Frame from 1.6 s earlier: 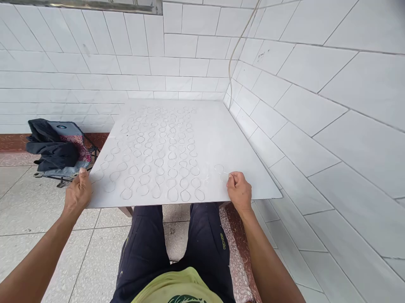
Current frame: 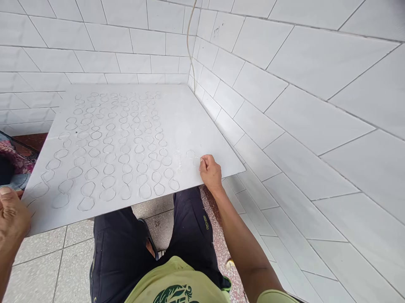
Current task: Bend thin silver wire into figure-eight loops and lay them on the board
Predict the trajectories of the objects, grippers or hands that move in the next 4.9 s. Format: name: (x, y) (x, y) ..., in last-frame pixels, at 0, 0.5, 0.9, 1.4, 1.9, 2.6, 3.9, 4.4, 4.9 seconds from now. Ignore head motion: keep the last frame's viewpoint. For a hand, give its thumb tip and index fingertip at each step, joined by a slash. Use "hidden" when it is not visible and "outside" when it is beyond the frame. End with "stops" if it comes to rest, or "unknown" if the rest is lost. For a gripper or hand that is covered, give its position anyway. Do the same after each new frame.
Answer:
thin silver wire: (192, 157) (191, 157) (192, 160) (172, 180) (169, 185) (165, 187) (162, 209) (167, 211) (169, 217)
right hand: (203, 160)/(200, 161) (202, 160)/(200, 161) (202, 160)/(201, 163) (180, 181)/(180, 182) (179, 179)/(179, 180) (170, 180)/(170, 182) (163, 215)/(171, 219) (176, 206)/(172, 206) (173, 207)/(175, 206)

